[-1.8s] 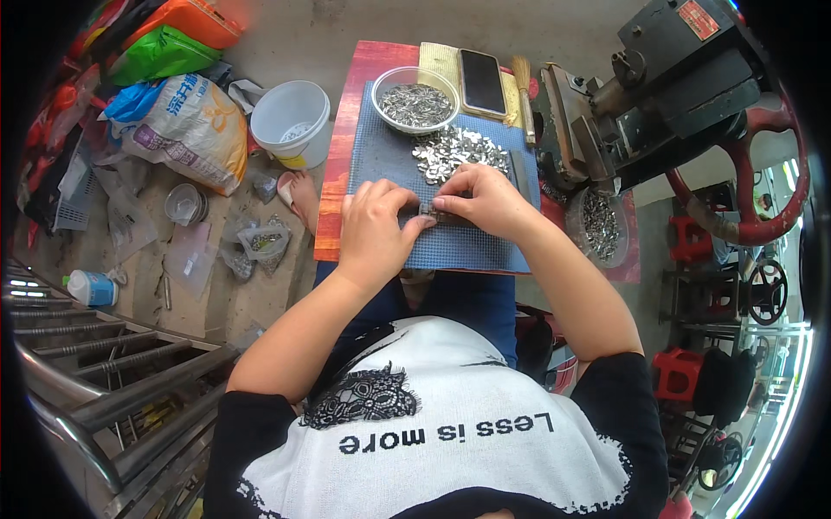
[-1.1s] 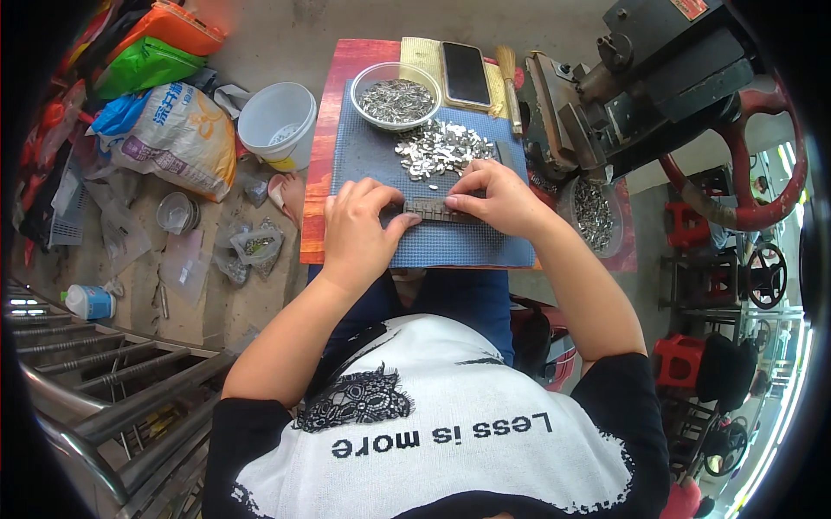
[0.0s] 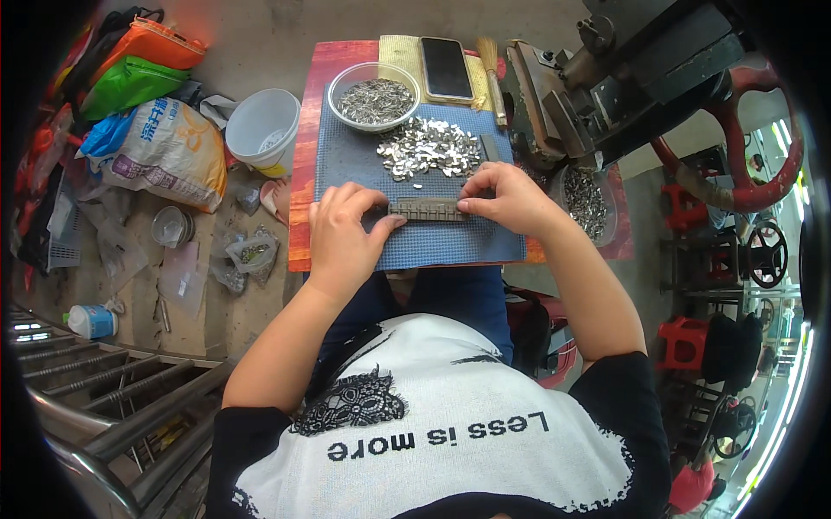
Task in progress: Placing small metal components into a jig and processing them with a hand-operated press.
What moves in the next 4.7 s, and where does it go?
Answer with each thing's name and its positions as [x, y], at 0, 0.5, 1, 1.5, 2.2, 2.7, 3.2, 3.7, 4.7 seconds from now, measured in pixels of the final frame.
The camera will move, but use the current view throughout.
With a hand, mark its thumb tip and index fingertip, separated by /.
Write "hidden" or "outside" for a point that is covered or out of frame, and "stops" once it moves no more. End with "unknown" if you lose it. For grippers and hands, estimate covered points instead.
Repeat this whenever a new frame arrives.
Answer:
slotted dark metal jig bar: [426, 209] [430, 212] [426, 211] [420, 216] [489, 158] [554, 119] [558, 126] [563, 124] [554, 105]
flat grey metal cover plate: [490, 148] [487, 156] [484, 163] [419, 207] [502, 148] [567, 113] [572, 122] [577, 120] [564, 102]
red press handwheel: [730, 140] [730, 140] [730, 140] [730, 140] [730, 140] [730, 140] [730, 140] [742, 124] [732, 123]
left hand: [398, 220]/[383, 208] [402, 221]/[387, 207] [390, 211]/[382, 203] [394, 209]/[389, 205] [462, 187]/[450, 143] [571, 163]/[542, 73] [571, 167]/[541, 73] [574, 168]/[540, 72] [567, 143]/[529, 50]
right hand: [461, 208]/[465, 203] [442, 109]/[450, 108] [484, 179]/[492, 169] [441, 221]/[438, 203] [509, 190]/[514, 174] [575, 127]/[582, 125] [578, 119]/[571, 124] [699, 177]/[695, 180] [714, 177]/[717, 182]

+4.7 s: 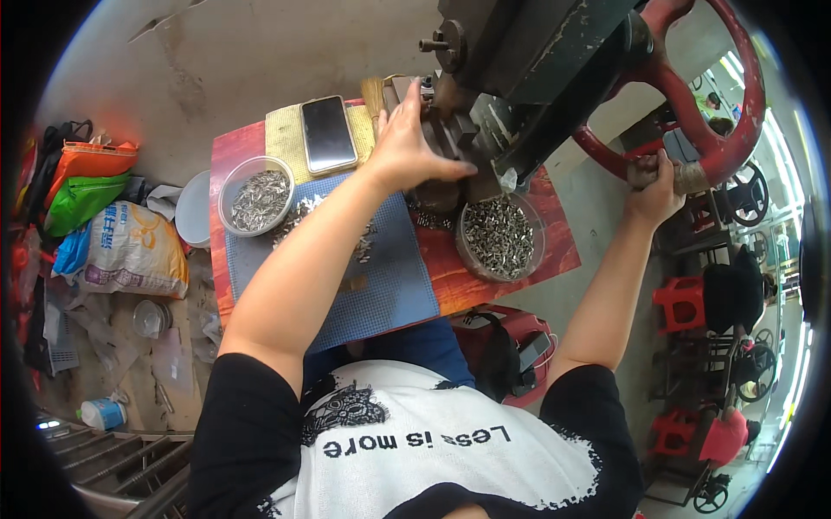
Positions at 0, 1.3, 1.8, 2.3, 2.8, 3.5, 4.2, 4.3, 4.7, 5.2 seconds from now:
slotted dark metal jig bar: [445, 138] [508, 199] [404, 270] [399, 255] [329, 294] [333, 294] [342, 292] stops
flat grey metal cover plate: [448, 135] [412, 225] [365, 228] stops
red press handwheel: [665, 86] [664, 108] stops
left hand: [467, 175]/[408, 83] [416, 257]/[392, 180] [314, 239]/[311, 224] [345, 299]/[342, 289] [241, 202]/[236, 202] [302, 270]/[297, 264] [312, 274]/[309, 268] [317, 271]/[316, 264] [317, 270]/[316, 261] [305, 299]/[301, 291]
right hand: [658, 154]/[664, 158] [517, 203]/[510, 203] [405, 284]/[402, 255] [403, 265]/[406, 243] [340, 305]/[335, 285] [359, 279]/[360, 268] [384, 253]/[386, 245] [381, 255]/[383, 246] [372, 262]/[373, 255] [372, 262]/[370, 254]

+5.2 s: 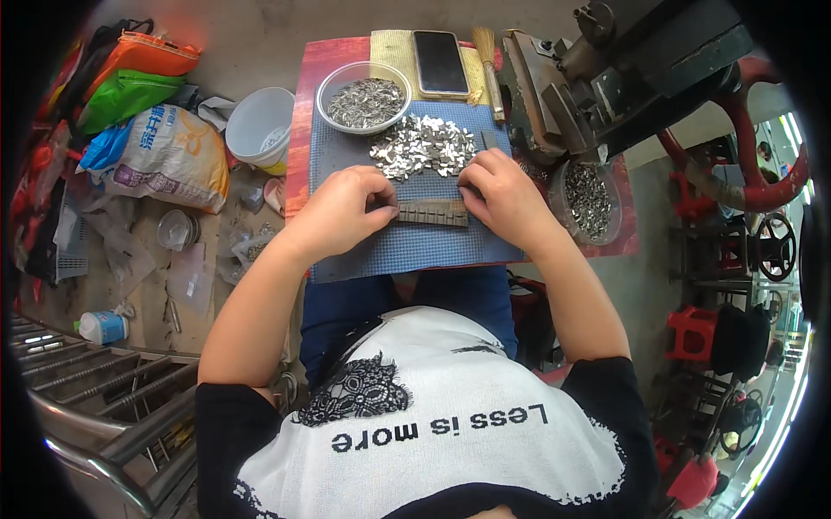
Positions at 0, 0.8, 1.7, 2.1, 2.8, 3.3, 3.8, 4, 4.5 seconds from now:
left hand: [391, 214]/[386, 206] [396, 179]/[392, 170] [397, 194]/[397, 184] [395, 197]/[391, 188] [394, 229]/[390, 207] [394, 218]/[390, 200] [399, 185]/[396, 173] [395, 183]/[392, 172] [396, 185]/[394, 180]
right hand: [466, 192]/[467, 184] [460, 212]/[462, 201] [463, 183]/[463, 174] [446, 218]/[450, 210] [443, 170]/[434, 147] [418, 171]/[415, 162] [432, 184]/[432, 174] [427, 191]/[426, 180] [440, 218]/[441, 210]

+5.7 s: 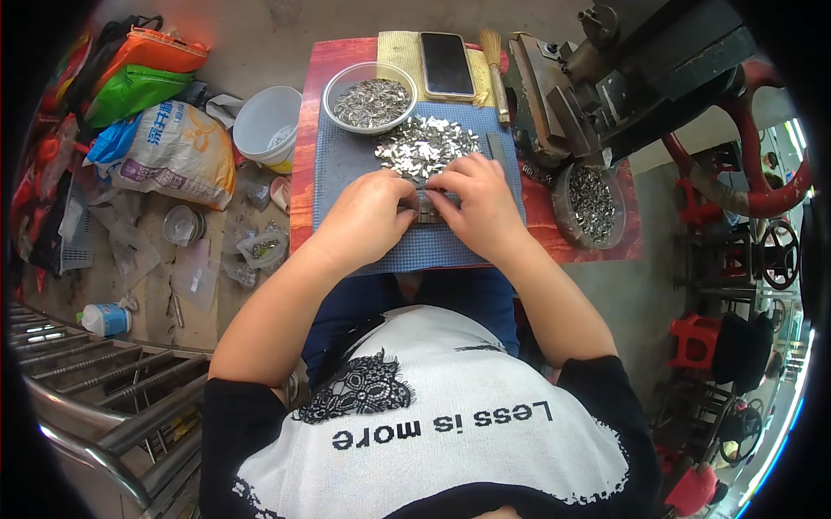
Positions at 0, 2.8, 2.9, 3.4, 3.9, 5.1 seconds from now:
left hand: [408, 217]/[408, 207] [398, 114]/[401, 113] [382, 114]/[385, 110] [366, 109]/[368, 104] [379, 110]/[380, 100] [375, 100]/[364, 96]

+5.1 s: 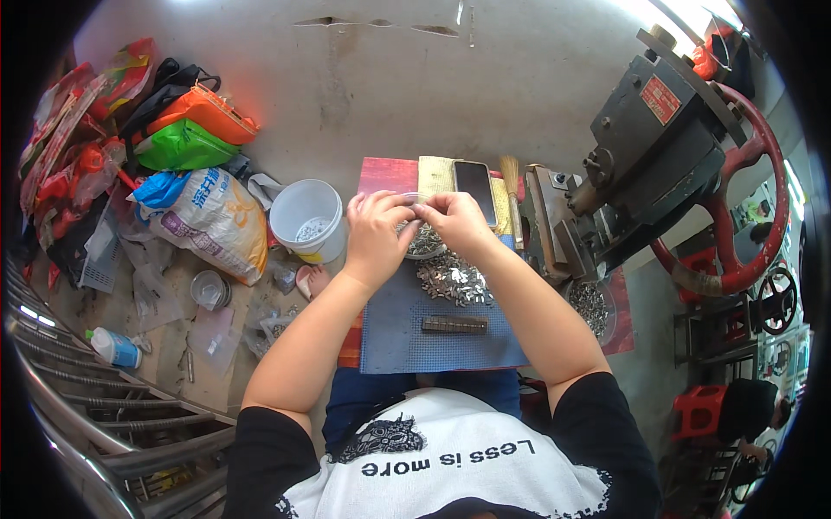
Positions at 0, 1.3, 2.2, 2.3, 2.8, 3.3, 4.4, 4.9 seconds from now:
slotted dark metal jig bar: [454, 324] [432, 317] [446, 321] [446, 322] [451, 321] [454, 324] [445, 328] [470, 326]
flat grey metal cover plate: [512, 287] [512, 287] [512, 287] [512, 287] [512, 287] hidden [448, 328] [479, 324]
left hand: [419, 225]/[410, 220] [433, 325]/[419, 315] [431, 326]/[419, 315] [431, 327]/[418, 315] [431, 327]/[418, 314] [432, 327]/[420, 316] [424, 318]/[418, 313] [446, 321]/[441, 303]
right hand: [414, 210]/[420, 216] [438, 313]/[443, 305] [462, 316]/[466, 309] [463, 317]/[467, 310] [477, 317]/[482, 310] [457, 242]/[461, 241] [469, 331]/[466, 316] [485, 331]/[489, 317]

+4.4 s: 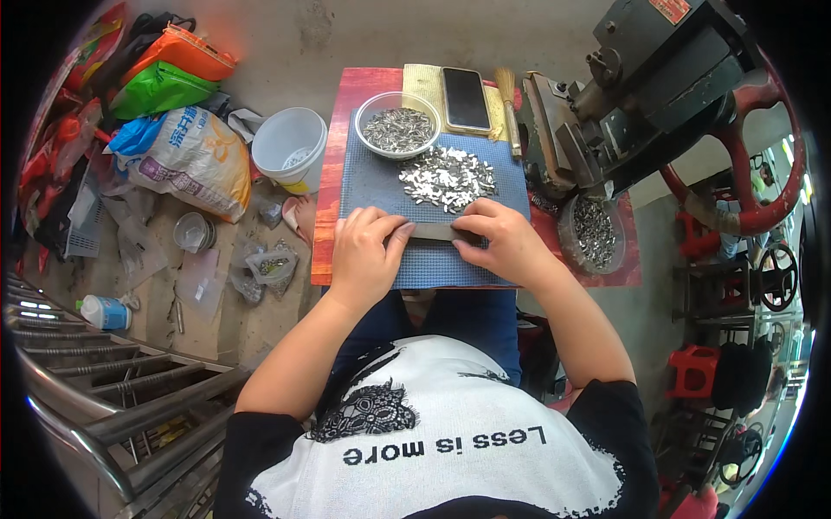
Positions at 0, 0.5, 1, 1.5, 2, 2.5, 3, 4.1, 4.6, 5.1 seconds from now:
slotted dark metal jig bar: [432, 237] [458, 235] [576, 152] [572, 147] [570, 157] [572, 154] [560, 128] [606, 168] [605, 204] [590, 188]
flat grey metal cover plate: [432, 230] [468, 223] [590, 145] [588, 142] [585, 153] [586, 149] [570, 125] [612, 161] [584, 197] [508, 197]
left hand: [409, 228]/[402, 224] [434, 231]/[427, 210] [578, 197]/[557, 107] [582, 188]/[557, 104] [583, 195]/[557, 102] [583, 198]/[552, 101] [574, 164]/[536, 70] [596, 210]/[602, 101] [571, 238]/[583, 148] [505, 208]/[497, 165]
right hand: [461, 244]/[457, 227] [479, 243]/[483, 227] [584, 164]/[594, 162] [585, 160]/[589, 164] [587, 153]/[583, 155] [705, 198]/[706, 200] [758, 194]/[759, 196] [666, 204]/[657, 203] [606, 220]/[609, 216] [592, 214]/[583, 213]

